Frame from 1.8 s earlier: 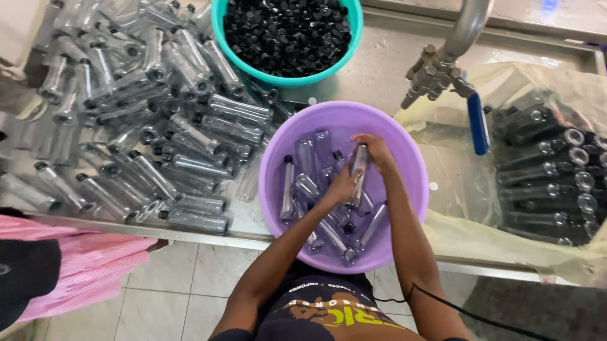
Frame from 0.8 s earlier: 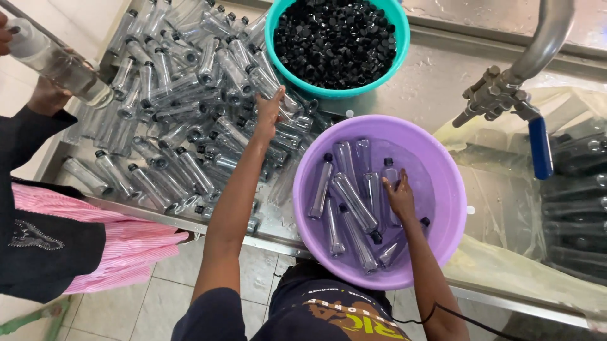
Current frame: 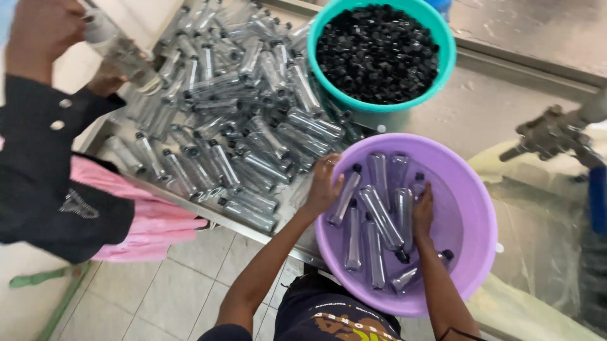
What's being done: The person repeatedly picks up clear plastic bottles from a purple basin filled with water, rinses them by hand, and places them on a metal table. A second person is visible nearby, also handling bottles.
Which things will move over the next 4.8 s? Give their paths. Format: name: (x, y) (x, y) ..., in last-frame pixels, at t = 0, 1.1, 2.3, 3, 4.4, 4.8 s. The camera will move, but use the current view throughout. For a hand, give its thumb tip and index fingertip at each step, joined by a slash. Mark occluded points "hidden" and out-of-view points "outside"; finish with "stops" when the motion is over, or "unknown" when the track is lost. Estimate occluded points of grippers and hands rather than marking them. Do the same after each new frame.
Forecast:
clear plastic bottle with black neck: (418, 197) (419, 201) (420, 201) (434, 197) (456, 234) (450, 257)
right hand: (411, 196)/(429, 181) (413, 193)/(432, 189) (424, 197)/(435, 188) (427, 188)/(460, 169) (469, 224)/(443, 214) (465, 226)/(438, 212)

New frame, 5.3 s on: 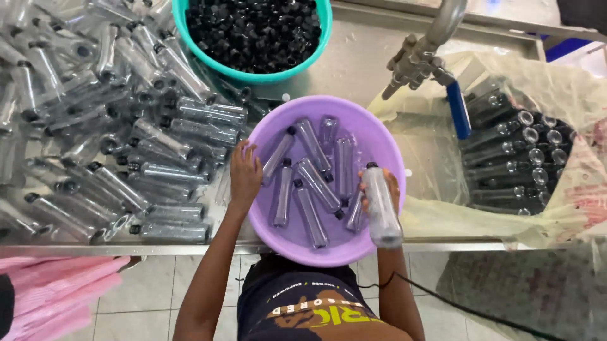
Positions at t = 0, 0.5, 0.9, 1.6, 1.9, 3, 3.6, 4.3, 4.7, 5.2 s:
clear plastic bottle with black neck: (381, 204) (380, 196) (369, 200) (320, 140) (320, 153) (315, 158) (327, 151) (326, 153) (312, 152) (319, 137)
left hand: (259, 159)/(258, 146) (259, 160)/(258, 147) (333, 191)/(335, 164) (322, 124)/(325, 125) (315, 126)/(321, 133) (313, 122)/(309, 119) (317, 114)/(315, 119) (324, 126)/(324, 130) (322, 140)/(298, 130) (321, 123)/(321, 131)
right hand: (387, 172)/(360, 173) (385, 171)/(359, 173) (374, 165)/(353, 168) (340, 154)/(332, 151) (350, 155)/(346, 149) (347, 127)/(341, 121) (329, 154)/(334, 153) (350, 149)/(344, 146) (346, 142)/(340, 135) (333, 149)/(334, 145)

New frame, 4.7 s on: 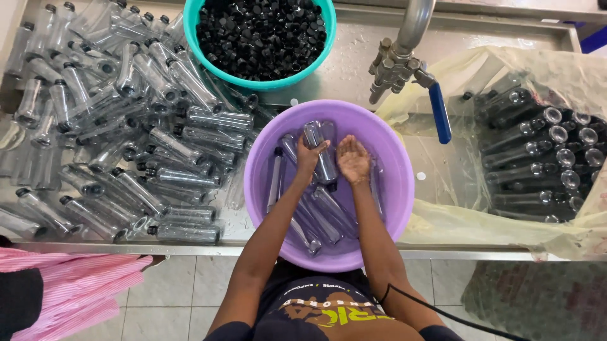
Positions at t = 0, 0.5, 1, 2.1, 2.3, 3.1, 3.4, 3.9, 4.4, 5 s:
clear plastic bottle with black neck: (320, 152) (325, 137) (324, 138) (314, 94) (281, 82) (252, 119) (271, 111) hidden hidden hidden
clear plastic bottle with black neck: (376, 189) (376, 189) (376, 189) (376, 189) (376, 189) (376, 189) (376, 189) (354, 163) stops
left hand: (329, 140)/(307, 131) (326, 122)/(328, 131) (339, 127)/(326, 126) (332, 110)/(307, 89) (297, 104)/(269, 73) (264, 128)/(236, 106) (272, 139)/(244, 109) (271, 149)/(264, 128) (273, 149)/(265, 135) (272, 149)/(266, 135)
right hand: (356, 142)/(350, 135) (339, 149)/(341, 144) (357, 153)/(349, 154) (375, 160)/(374, 158) (379, 181)/(378, 177) (374, 186)/(375, 179) (372, 182)/(378, 175) (344, 161)/(362, 142) (347, 157)/(366, 146) (347, 158)/(365, 146)

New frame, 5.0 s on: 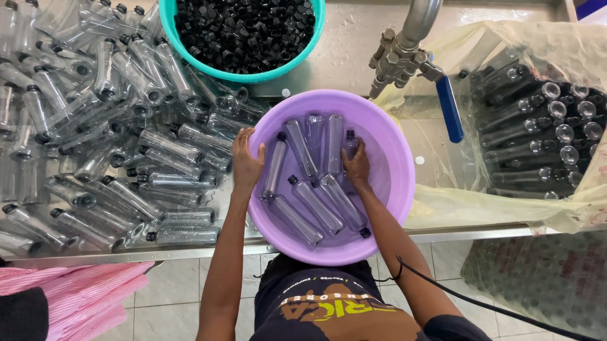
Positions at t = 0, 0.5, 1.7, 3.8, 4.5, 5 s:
clear plastic bottle with black neck: (351, 155) (353, 158) (351, 184) (349, 167) (334, 152) (328, 159)
left hand: (263, 146)/(254, 132) (262, 147)/(255, 133) (260, 148)/(254, 134) (359, 173)/(346, 140) (330, 114)/(332, 115) (321, 117)/(320, 116)
right hand: (340, 148)/(358, 135) (345, 149)/(361, 134) (363, 156)/(345, 161) (368, 159)/(364, 161) (370, 120)/(357, 115) (367, 147)/(362, 141)

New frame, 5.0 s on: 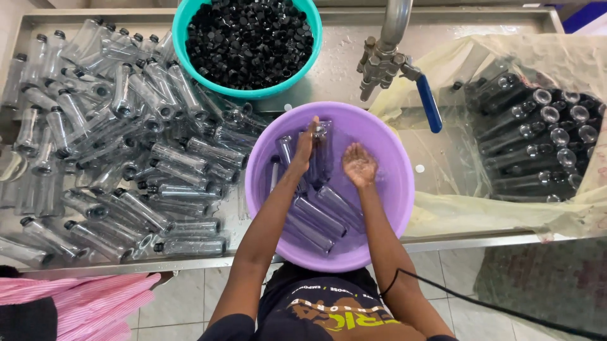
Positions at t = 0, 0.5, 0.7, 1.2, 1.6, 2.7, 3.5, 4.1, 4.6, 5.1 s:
clear plastic bottle with black neck: (322, 152) (319, 142) (318, 150) (336, 132) (318, 147) (335, 142) (235, 90) (180, 103) stops
left hand: (317, 119)/(317, 120) (308, 122)/(313, 126) (293, 123)/(315, 126) (346, 141)/(330, 125) (314, 135)/(318, 138) (339, 144)/(338, 143) (256, 107)/(234, 85) (188, 115)/(200, 85) (236, 130)/(252, 115) (263, 145)/(264, 127)
right hand: (363, 149)/(359, 143) (317, 147)/(330, 125) (337, 149)/(329, 144) (339, 146)/(331, 152) (360, 156)/(356, 156) (329, 141)/(324, 147) (330, 174)/(346, 154) (340, 163)/(361, 141) (336, 158)/(356, 143) (343, 160)/(358, 144)

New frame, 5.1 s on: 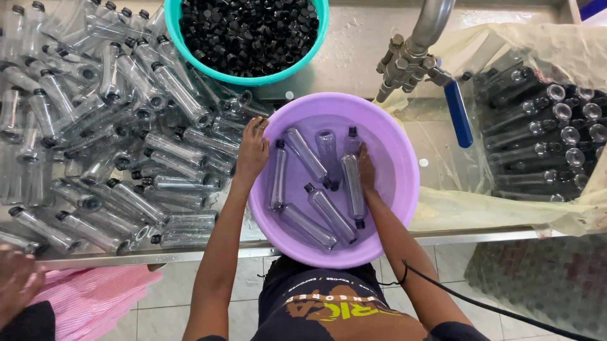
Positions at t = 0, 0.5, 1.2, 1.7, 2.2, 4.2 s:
clear plastic bottle with black neck: (354, 152) (354, 150) (377, 145) (345, 161) (371, 189) (328, 133)
left hand: (267, 141)/(269, 122) (267, 140)/(269, 124) (267, 139)/(267, 124) (266, 139)/(267, 123) (264, 138)/(266, 122) (350, 140)/(340, 126)
right hand: (349, 157)/(365, 141) (351, 154)/(365, 141) (364, 147)/(393, 126) (362, 135)/(363, 130) (372, 143)/(347, 146) (382, 163)/(373, 152)

